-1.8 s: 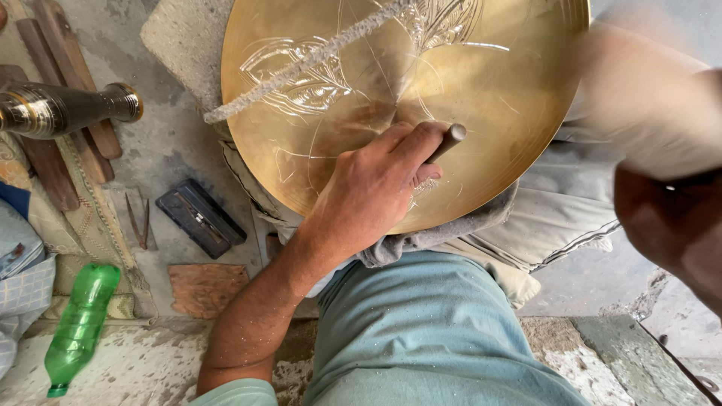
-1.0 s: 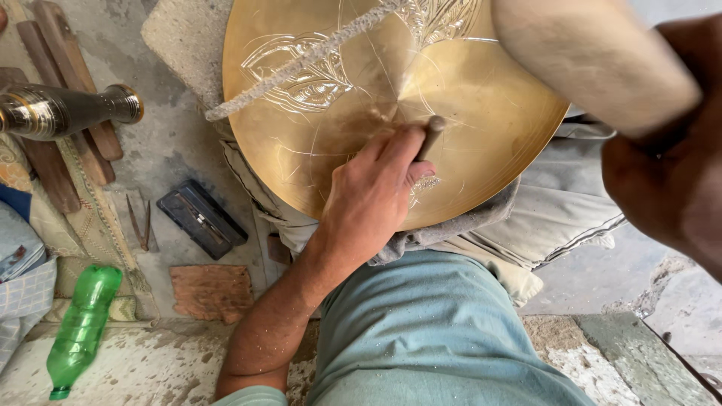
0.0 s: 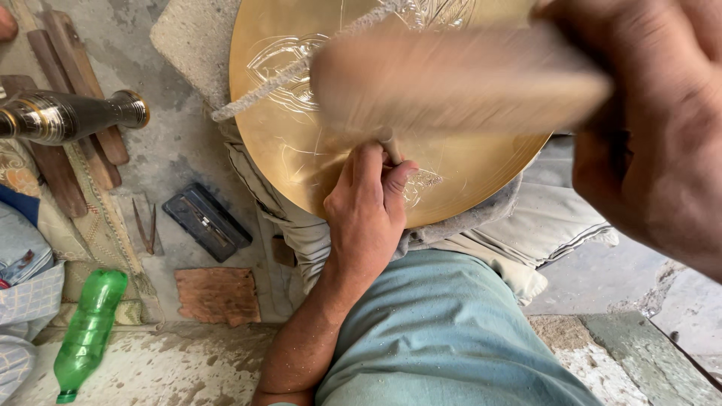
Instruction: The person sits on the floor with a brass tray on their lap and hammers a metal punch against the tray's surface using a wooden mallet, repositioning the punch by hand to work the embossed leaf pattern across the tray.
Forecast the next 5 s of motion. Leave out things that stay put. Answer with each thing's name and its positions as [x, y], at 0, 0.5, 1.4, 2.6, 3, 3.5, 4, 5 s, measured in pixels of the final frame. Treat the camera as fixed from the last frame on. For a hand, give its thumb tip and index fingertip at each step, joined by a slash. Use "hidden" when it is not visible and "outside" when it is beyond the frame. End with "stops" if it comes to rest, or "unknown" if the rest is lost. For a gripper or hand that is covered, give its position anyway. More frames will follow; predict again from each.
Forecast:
wooden mallet: [474, 81] [490, 100] [485, 97] [481, 99] [460, 42] [478, 101] [476, 77] [479, 86]
left hand: [418, 161]/[391, 150] [417, 160]/[391, 153] [414, 162]/[382, 124] [415, 163]/[386, 156] [415, 166]/[387, 152] [416, 168]/[389, 157] [418, 168]/[390, 139] [418, 169]/[391, 146]
right hand: [612, 125]/[549, 42] [590, 101]/outside [624, 112]/[554, 32] [580, 84]/[539, 14] [593, 92]/[536, 31] [606, 88]/outside [594, 85]/[535, 26] [594, 87]/[560, 23]

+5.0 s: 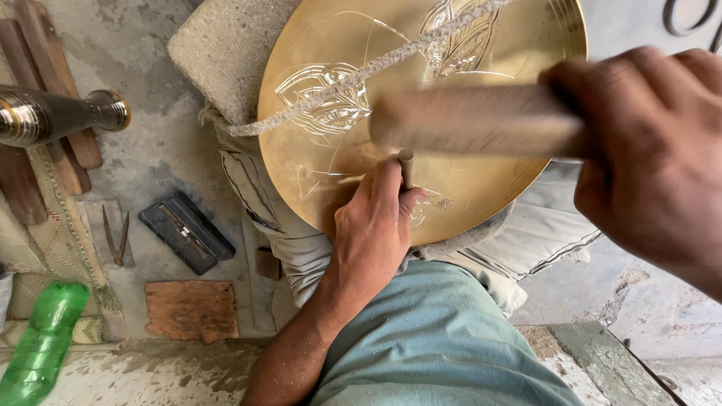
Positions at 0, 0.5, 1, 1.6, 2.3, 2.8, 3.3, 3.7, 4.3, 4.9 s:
wooden mallet: [491, 121] [511, 100] [496, 117] [507, 70] [529, 79] [494, 110] [526, 130] [583, 129] [566, 140] [564, 147]
metal punch: [406, 169] [407, 170] [404, 170] [403, 171] [401, 169] [402, 167] [199, 4] hidden hidden hidden
round brass tray: [421, 105] [421, 105] [421, 105] [421, 105] [421, 105] [421, 105] [418, 105] [428, 107] [418, 109] [433, 114]
speckled stone slab: [223, 51] [223, 51] [223, 51] [223, 51] [223, 51] [223, 51] [223, 51] [229, 40] [239, 17] [287, 4]
left hand: [425, 192]/[400, 169] [425, 193]/[403, 167] [421, 191]/[401, 165] [422, 194]/[399, 172] [421, 195]/[398, 168] [420, 192]/[396, 168] [249, 56]/[236, 47] unknown
right hand: [593, 131]/[569, 74] [605, 127]/[589, 65] [594, 131]/[567, 73] [584, 133]/[575, 70] [593, 128]/[571, 57] [591, 128]/[582, 58] [492, 171]/[531, 124] [518, 162]/[565, 132] [510, 173]/[553, 142] [514, 183]/[561, 166]

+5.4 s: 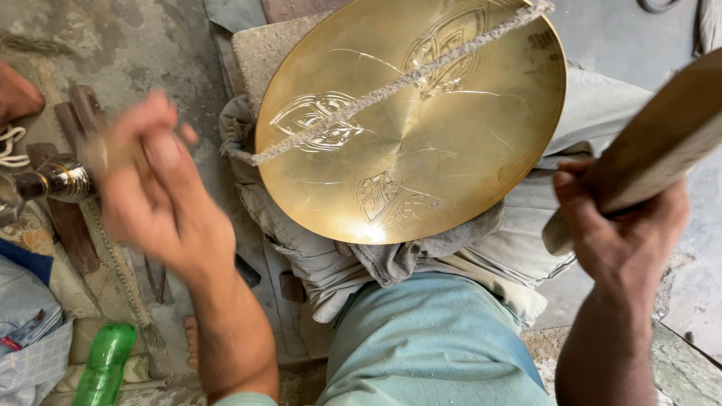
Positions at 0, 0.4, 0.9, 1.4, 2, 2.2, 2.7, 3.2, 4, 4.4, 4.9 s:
wooden mallet: [643, 147] [641, 183] [580, 139] [524, 158] [535, 110] [541, 121] [522, 156] [526, 152] [603, 123] [543, 146] [584, 135]
metal punch: [102, 152] [369, 204] [420, 181] [423, 185] [421, 175] [424, 174] [429, 183] [426, 184] [432, 177] stops
left hand: [167, 143]/[171, 125] [396, 216]/[377, 194] [440, 191]/[422, 167] [441, 193]/[422, 179] [441, 191]/[424, 168] [441, 191]/[424, 169] [444, 195]/[427, 175] [442, 194]/[429, 165] [444, 196]/[432, 170] [443, 195]/[430, 169] [445, 195]/[436, 166]
right hand: [569, 180]/[610, 153] [587, 211]/[639, 183] [612, 178]/[644, 109] [626, 171]/[607, 120] [636, 165]/[601, 112] [618, 166]/[613, 106] [613, 171]/[600, 123] [620, 164]/[609, 112] [601, 174]/[613, 112] [618, 169]/[607, 105] [600, 176]/[597, 121]

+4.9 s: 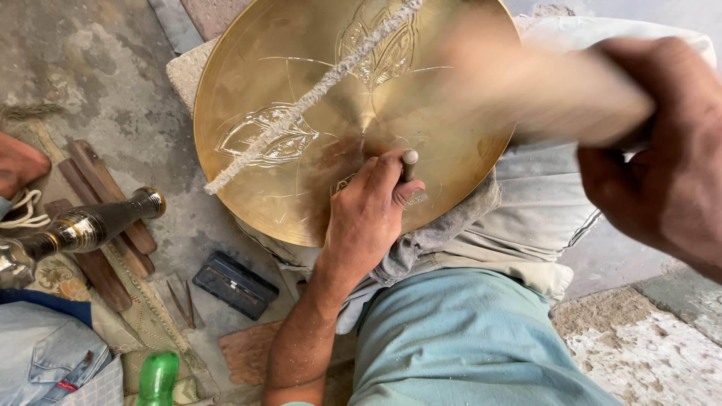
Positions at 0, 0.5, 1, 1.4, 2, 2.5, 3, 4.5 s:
wooden mallet: [553, 90] [563, 76] [619, 75] [505, 136] [564, 89] [537, 95] [517, 140] [493, 142]
right hand: [580, 132]/[562, 72] [580, 129]/[578, 72] [574, 128]/[583, 76] [597, 139]/[593, 82] [588, 136]/[596, 79] [599, 146]/[596, 81] [605, 158]/[590, 95] [577, 130]/[566, 71]

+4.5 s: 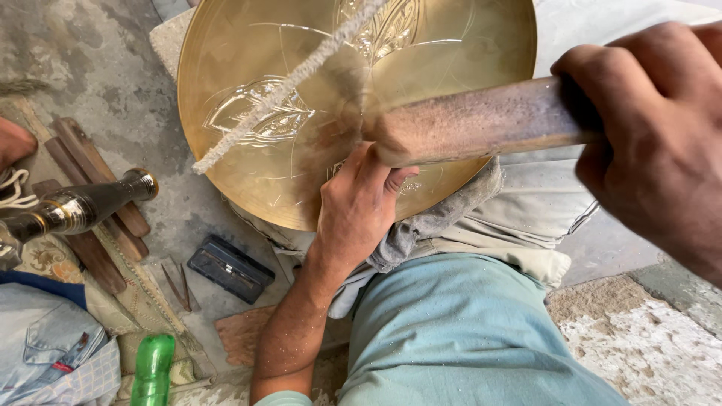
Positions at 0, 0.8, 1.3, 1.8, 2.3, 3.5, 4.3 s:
wooden mallet: [496, 121] [491, 115] [487, 101] [475, 108] [473, 99] [572, 48] [482, 118]
left hand: [416, 167]/[400, 143] [414, 165]/[397, 138] [411, 163]/[392, 134] [406, 164]/[386, 137] [407, 165]/[386, 142] [410, 167]/[391, 143] [412, 168]/[396, 148]
right hand: [587, 109]/[579, 41] [596, 99]/[563, 49] [592, 97]/[555, 34] [582, 89]/[553, 35] [597, 106]/[555, 52] [613, 92]/[572, 43] [577, 107]/[561, 50]

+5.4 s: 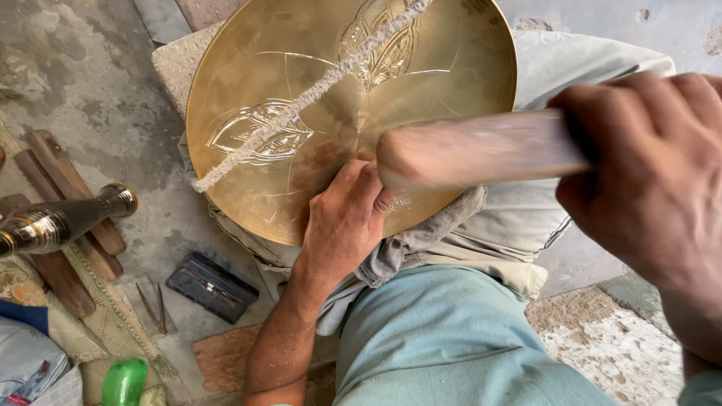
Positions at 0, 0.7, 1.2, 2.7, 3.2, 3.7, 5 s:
wooden mallet: [491, 148] [641, 118] [643, 136] [300, 161] [303, 171] [317, 174] [379, 163]
metal punch: hidden [276, 247] [303, 245] [343, 206] [349, 204] [351, 202] [362, 205]
left hand: [401, 188]/[387, 166] [318, 231]/[297, 227] [330, 247]/[302, 232] [372, 202]/[354, 210] [374, 202]/[351, 204] [375, 202]/[352, 203] [379, 204]/[356, 201]
right hand: [572, 148]/[569, 98] [588, 172]/[599, 150] [590, 156]/[615, 151] [423, 140]/[357, 95] [425, 138]/[369, 100] [429, 141]/[358, 107] [450, 142]/[396, 96]

